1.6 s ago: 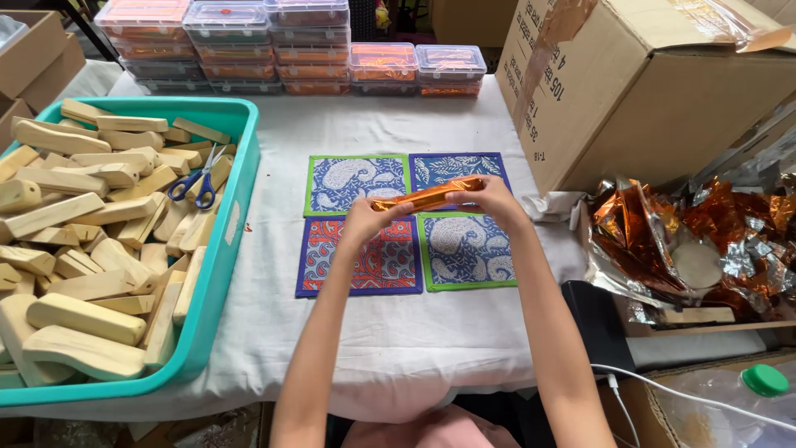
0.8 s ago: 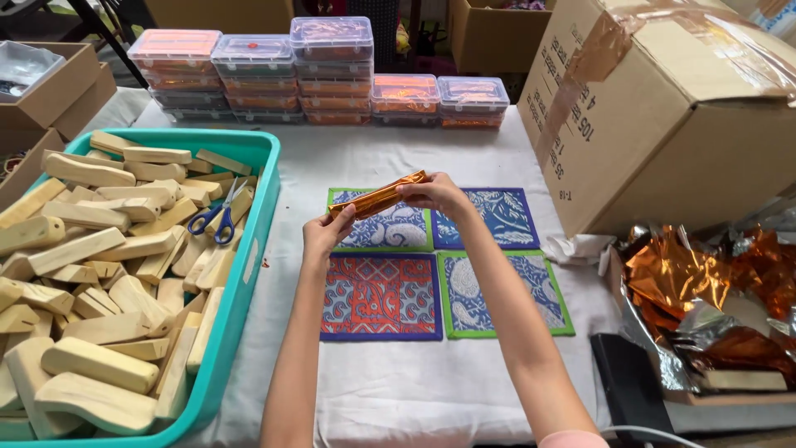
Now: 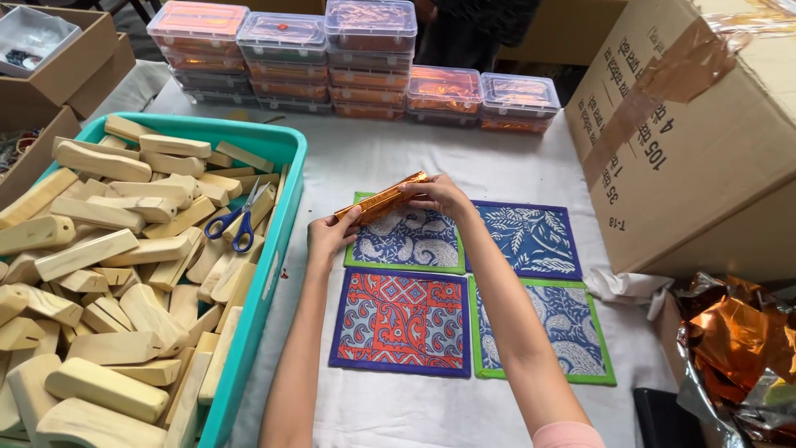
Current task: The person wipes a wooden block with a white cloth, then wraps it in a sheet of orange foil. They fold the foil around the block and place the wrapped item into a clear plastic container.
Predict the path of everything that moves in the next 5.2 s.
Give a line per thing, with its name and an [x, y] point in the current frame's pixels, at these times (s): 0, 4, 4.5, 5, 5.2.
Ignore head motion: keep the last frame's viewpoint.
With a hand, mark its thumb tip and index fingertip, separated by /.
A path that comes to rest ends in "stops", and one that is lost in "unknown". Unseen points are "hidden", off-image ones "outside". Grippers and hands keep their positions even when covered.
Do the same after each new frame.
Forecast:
white cloth: [628, 287] [628, 287] [611, 264] [577, 263] [533, 270]
right hand: [404, 187]/[410, 185] [603, 277]/[596, 254] [585, 262]/[574, 248] [568, 262]/[556, 248] [546, 255]/[540, 240]

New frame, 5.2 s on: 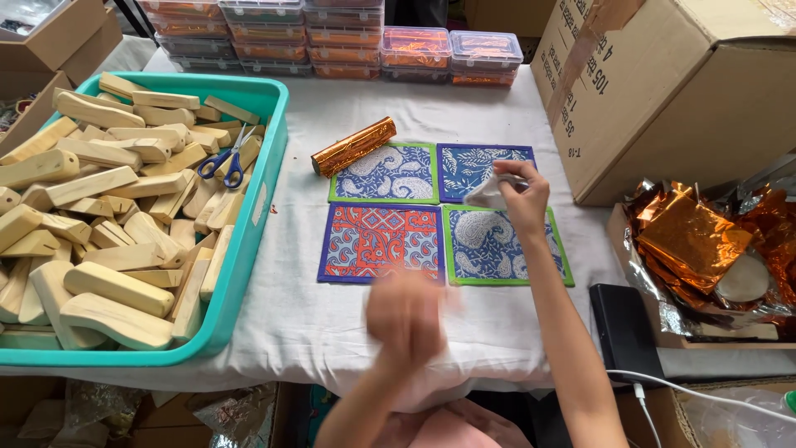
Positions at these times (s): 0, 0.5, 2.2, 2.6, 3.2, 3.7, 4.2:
white cloth: [493, 189] [457, 185] [480, 197] stops
pale wooden block: [122, 258] [122, 258] [122, 258] [129, 257] [137, 255] [180, 207] [176, 233]
left hand: [431, 275]/[443, 279] [441, 193]/[438, 175] outside [144, 229]/[125, 221] [170, 271]/[144, 243] [205, 213]/[169, 198] [197, 251]/[175, 235]
right hand: [504, 178]/[498, 163] [493, 174]/[482, 159] [505, 190]/[483, 177] stops

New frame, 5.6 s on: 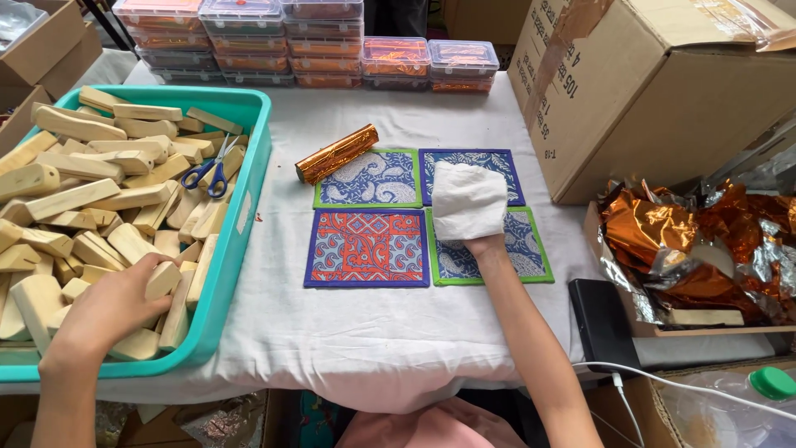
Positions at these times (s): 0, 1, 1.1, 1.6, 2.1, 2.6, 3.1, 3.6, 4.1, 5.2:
white cloth: [469, 200] [473, 201] [470, 201] [469, 201] [473, 199] [475, 200] [474, 187] [455, 198] [445, 212] [447, 209]
pale wooden block: [162, 280] [177, 277] [175, 276] [109, 244] [359, 202] [429, 214] [422, 213] [424, 227] [427, 241] hidden
pale wooden block: [178, 311] [178, 322] [176, 322] [163, 275] [399, 191] [466, 207] [476, 220] [453, 213] [422, 194] [438, 212]
left hand: [176, 296]/[168, 266] [205, 286]/[192, 253] [207, 287]/[193, 259] [161, 254]/[126, 233] [382, 191]/[363, 186] [448, 204]/[437, 204] [474, 238]/[463, 227] [462, 234]/[455, 197] [438, 203]/[409, 171] [456, 228]/[438, 188]
right hand: [494, 194]/[474, 181] [496, 195]/[476, 181] [497, 196]/[476, 182] [494, 193]/[473, 180] [500, 190]/[473, 174] [490, 188]/[479, 180] [488, 186]/[473, 179] [471, 191]/[456, 186] [448, 195]/[438, 190] [459, 193]/[445, 187]

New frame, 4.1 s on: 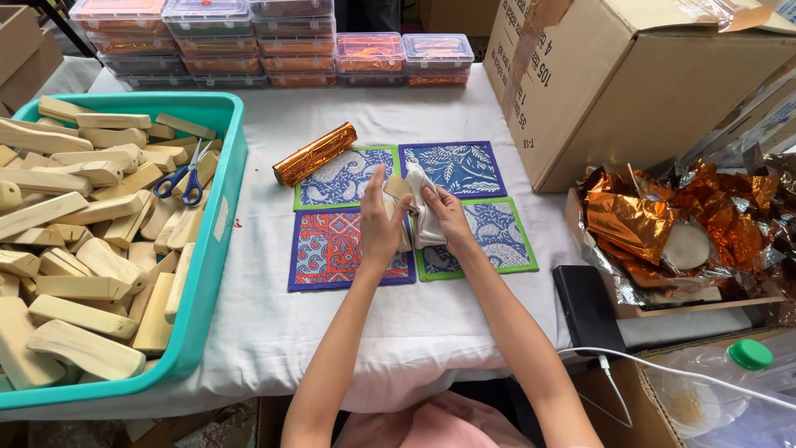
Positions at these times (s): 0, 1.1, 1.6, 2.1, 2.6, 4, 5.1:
white cloth: [424, 207] [426, 203] [437, 203] [452, 183] [415, 199] [445, 190] [461, 190]
pale wooden block: [402, 236] hidden [405, 238] hidden hidden hidden [391, 211]
pale wooden block: [398, 189] [416, 207] [418, 192] [449, 214] [404, 209] [441, 207] [454, 226]
left hand: [415, 198]/[383, 167] [434, 222]/[414, 182] [411, 200]/[400, 173] [443, 232]/[430, 190] [417, 222]/[393, 173] [438, 228]/[412, 181] [445, 242]/[443, 222]
right hand: [426, 189]/[416, 185] [437, 187]/[422, 182] [441, 181]/[432, 183] [470, 179]/[455, 175] [420, 192]/[412, 185] [457, 184]/[431, 192] [489, 174]/[465, 175]

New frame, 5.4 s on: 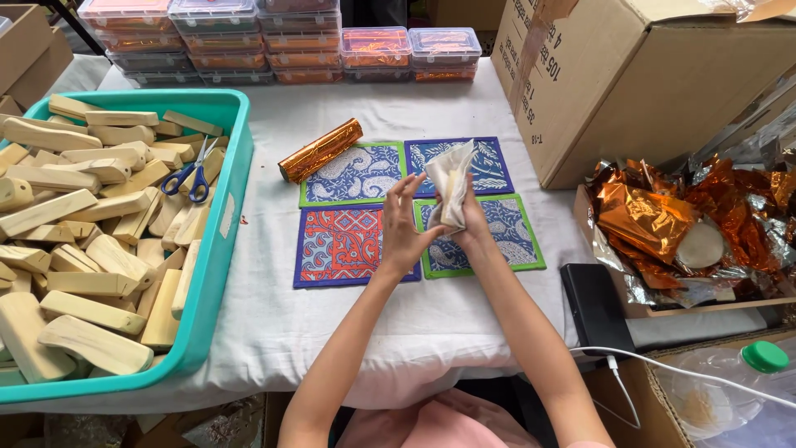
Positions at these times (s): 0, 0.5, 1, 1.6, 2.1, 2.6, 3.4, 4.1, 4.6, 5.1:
white cloth: [450, 180] [440, 205] [463, 179] [424, 184] [464, 180] [500, 170] [503, 181] [457, 181] [426, 195] [467, 181]
pale wooden block: [400, 214] [407, 227] [404, 225] [401, 223] [405, 197] [416, 205] [408, 205] [453, 196] [413, 206] [450, 209]
pale wooden block: [453, 203] [427, 194] [462, 214] [440, 211] [408, 206] stops
left hand: [451, 234]/[424, 176] [426, 202]/[406, 169] [461, 235]/[451, 197] [419, 218]/[382, 179] [409, 196]/[378, 167] [413, 198]/[383, 169] [406, 198]/[389, 182] [452, 227]/[439, 188] [426, 214]/[387, 174] [434, 208]/[426, 187]
right hand: [474, 176]/[449, 173] [447, 177]/[434, 180] [490, 171]/[465, 170] [436, 188]/[433, 169] [498, 165]/[474, 155] [520, 167]/[502, 148] [532, 166]/[495, 144] [472, 174]/[453, 173] [434, 185]/[422, 181] [478, 169]/[469, 169]

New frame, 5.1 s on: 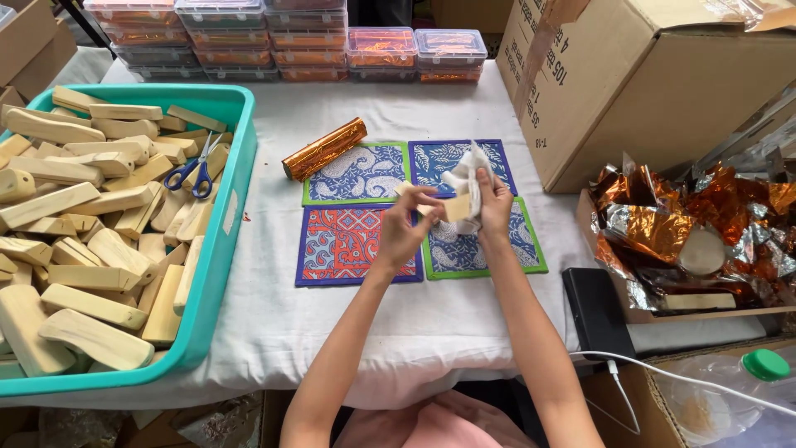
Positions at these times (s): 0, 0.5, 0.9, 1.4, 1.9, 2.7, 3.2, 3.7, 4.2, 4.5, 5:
white cloth: [470, 182] [438, 195] [440, 202] [470, 181] [454, 183] [451, 200] [464, 184] [445, 189] [438, 190] [444, 196] [463, 180]
pale wooden block: [453, 209] [424, 205] [421, 187] [472, 215] [458, 206] [433, 188] [464, 215] [441, 207] [417, 200] stops
left hand: [437, 207]/[430, 187] [445, 223]/[420, 178] [430, 207]/[403, 170] [469, 236]/[451, 191] [464, 232]/[435, 182] [422, 198]/[412, 176] [456, 233]/[452, 213] [453, 236]/[434, 185] [438, 224]/[391, 176] [440, 233]/[396, 182] [446, 228]/[401, 175]
right hand: [481, 169]/[472, 170] [453, 180]/[432, 178] [444, 181]/[434, 187] [489, 169]/[470, 172] [471, 176]/[451, 175] [461, 178]/[451, 180] [476, 177]/[466, 175] [457, 182]/[451, 169] [445, 183]/[440, 176] [454, 187]/[449, 174] [489, 169]/[467, 161]

